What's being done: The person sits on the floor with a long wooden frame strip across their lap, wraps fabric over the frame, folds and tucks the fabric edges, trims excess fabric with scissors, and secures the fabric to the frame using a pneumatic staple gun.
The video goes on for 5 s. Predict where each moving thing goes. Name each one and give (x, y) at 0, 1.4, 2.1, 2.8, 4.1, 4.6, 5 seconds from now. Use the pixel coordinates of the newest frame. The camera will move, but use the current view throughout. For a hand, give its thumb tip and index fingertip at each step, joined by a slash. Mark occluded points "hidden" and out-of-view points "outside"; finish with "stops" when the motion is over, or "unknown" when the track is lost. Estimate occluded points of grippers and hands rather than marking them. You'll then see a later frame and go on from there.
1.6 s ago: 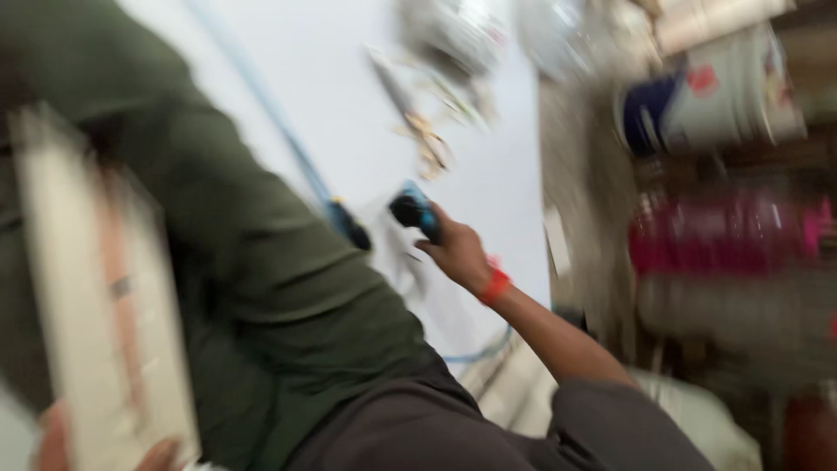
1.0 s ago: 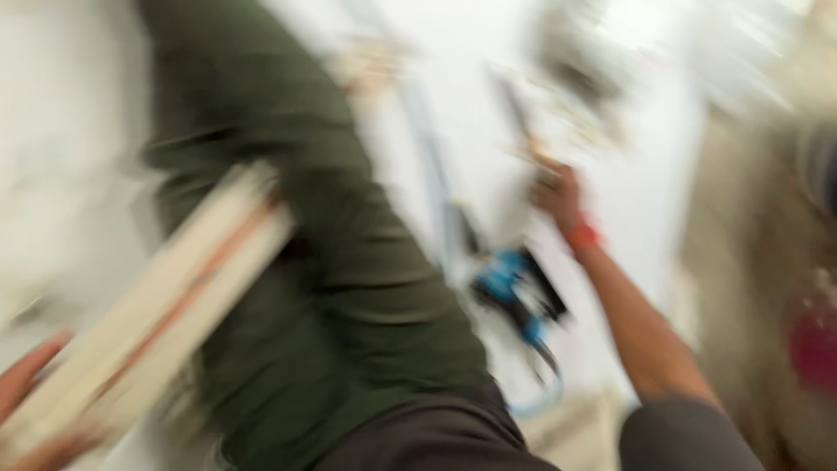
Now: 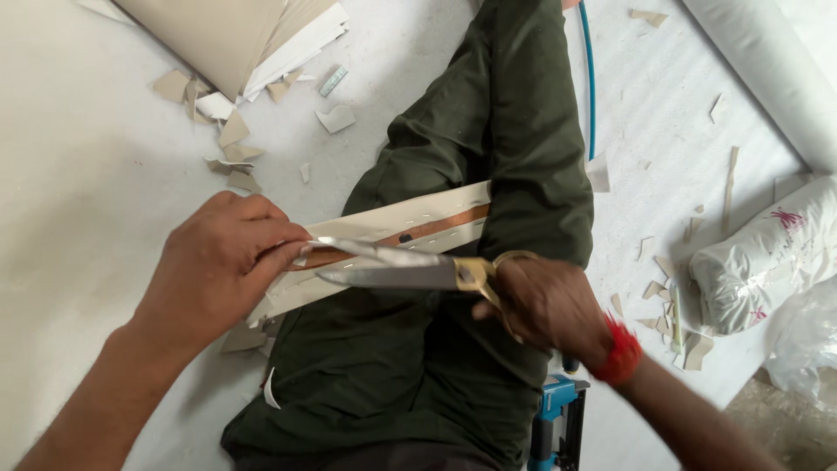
wooden frame strip wrapped in beige fabric: (386, 239) (366, 238) (359, 240) (362, 235) (358, 223) (367, 229) (376, 232)
large scissors with brass handles: (460, 273) (416, 225) (402, 223) (401, 230) (398, 240) (468, 257) (468, 262)
left hand: (298, 249)/(303, 242) (289, 236)/(295, 223) (294, 254)/(286, 220) (260, 254)/(254, 249) (260, 239)/(252, 235) (223, 160)/(194, 116) (299, 272)/(295, 252)
right hand: (480, 307)/(513, 289) (455, 239)/(466, 232) (437, 238)/(449, 222) (431, 253)/(450, 233) (432, 277)/(455, 251) (491, 311)/(521, 284) (491, 303)/(520, 281)

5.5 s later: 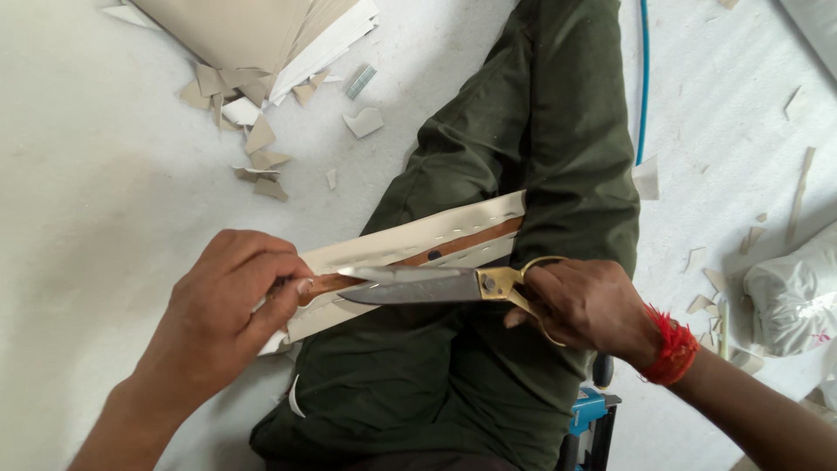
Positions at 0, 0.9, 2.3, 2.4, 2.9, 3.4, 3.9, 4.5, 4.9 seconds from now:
large scissors with brass handles: (488, 284) (528, 287) (481, 266) (479, 265) (469, 268) (456, 270) (451, 271) (455, 277) (448, 281)
left hand: (307, 287)/(305, 275) (225, 223)/(218, 199) (325, 315)/(340, 300) (319, 314)/(338, 295) (321, 300)/(315, 288) (315, 297)/(302, 293) (312, 293)/(296, 287) (320, 293)/(284, 289) (316, 309)/(275, 299)
right hand: (507, 317)/(541, 295) (535, 318)/(571, 299) (515, 287)/(531, 257) (513, 279)/(530, 258) (504, 278)/(523, 263) (494, 283)/(513, 266) (483, 287)/(503, 264) (488, 295)/(507, 267) (484, 312)/(506, 276)

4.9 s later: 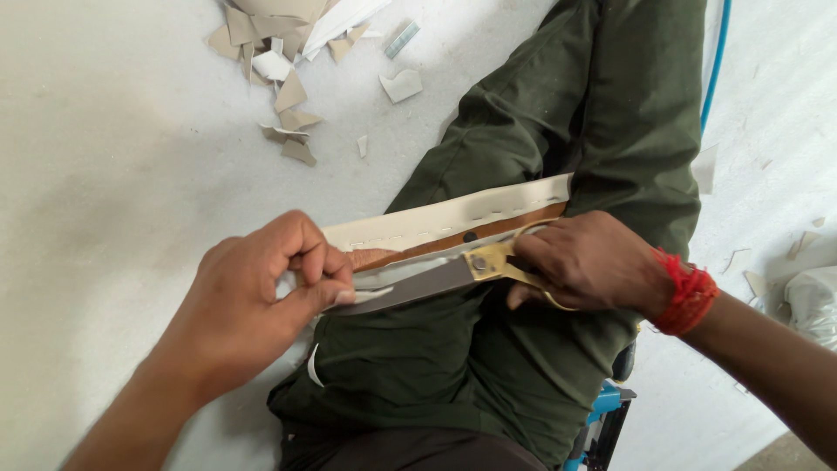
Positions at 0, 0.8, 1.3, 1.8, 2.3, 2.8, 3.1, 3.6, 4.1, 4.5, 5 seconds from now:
wooden frame strip wrapped in beige fabric: (437, 241) (435, 242) (427, 251) (429, 251) (464, 239) (421, 252) (394, 260) (399, 249) stops
large scissors with brass handles: (477, 264) (468, 260) (572, 309) (593, 315) (572, 304) (545, 371) (536, 320) (521, 284) (494, 270) stops
left hand: (341, 286)/(299, 273) (321, 277)/(280, 271) (315, 278)/(301, 224) (384, 302)/(387, 274) (398, 267)/(399, 238) unknown
right hand: (513, 300)/(541, 264) (508, 281)/(531, 258) (593, 330)/(632, 318) (600, 346)/(646, 342) (590, 342)/(621, 335) (570, 414)/(593, 410) (537, 361)/(574, 349) (530, 319)/(572, 312) (503, 299)/(541, 295) (515, 286)/(542, 287) (503, 293)/(541, 290)

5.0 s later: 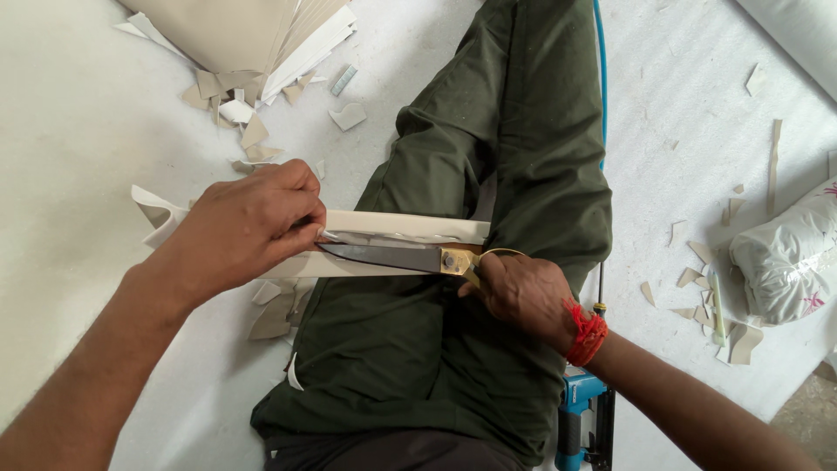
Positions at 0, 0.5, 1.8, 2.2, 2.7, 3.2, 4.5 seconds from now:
large scissors with brass handles: (449, 260) (448, 255) (437, 250) (425, 245) (417, 247) (495, 289) (436, 271)
left hand: (319, 232)/(307, 228) (319, 229)/(306, 228) (315, 225)/(309, 223) (316, 222)/(306, 221) (316, 212)/(310, 211) (284, 305)/(280, 274) (295, 314)/(288, 306)
right hand: (461, 284)/(495, 275) (469, 275)/(494, 271) (452, 275)/(480, 260) (443, 269)/(469, 258) (438, 276)/(462, 265) (516, 318)/(547, 304) (454, 302)/(483, 284)

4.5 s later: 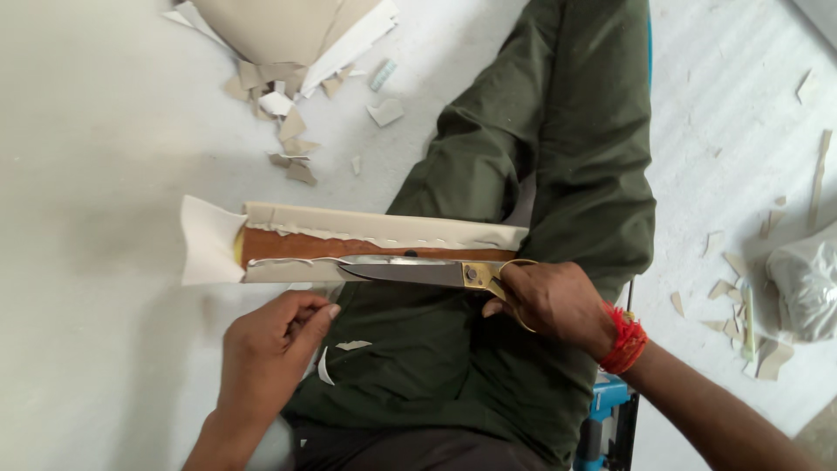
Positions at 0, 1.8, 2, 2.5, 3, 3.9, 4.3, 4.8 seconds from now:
large scissors with brass handles: (471, 275) (678, 297) stops
right hand: (487, 306)/(517, 290) (567, 319)/(585, 321) (575, 314)/(594, 311) (649, 332)/(543, 283) (589, 382)/(458, 283) (582, 284)/(502, 233) (581, 281)/(466, 252) (570, 284)/(468, 262)

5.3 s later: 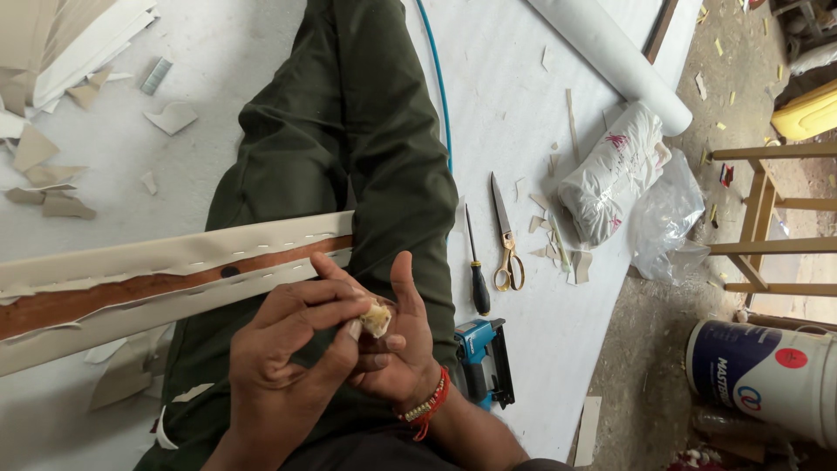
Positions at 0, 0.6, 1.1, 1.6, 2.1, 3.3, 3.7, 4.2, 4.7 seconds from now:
wooden frame strip wrapped in beige fabric: (183, 281) (183, 281) (183, 281) (183, 281) (183, 281) (147, 265) (143, 260) (235, 288) (250, 275)
left hand: (353, 324)/(359, 304) (356, 317)/(368, 306) (317, 300)/(349, 282) (361, 307)/(336, 246) (333, 290)/(362, 278) (52, 356)/(6, 304) (56, 358)/(35, 315) (139, 394)/(87, 319) (143, 385)/(107, 332)
right hand: (409, 254)/(318, 257) (406, 255)/(320, 256) (449, 268)/(336, 247) (467, 371)/(380, 252) (491, 295)/(376, 242) (169, 255)/(175, 294) (57, 324)/(139, 325) (145, 390)/(194, 389) (111, 377)/(172, 360)

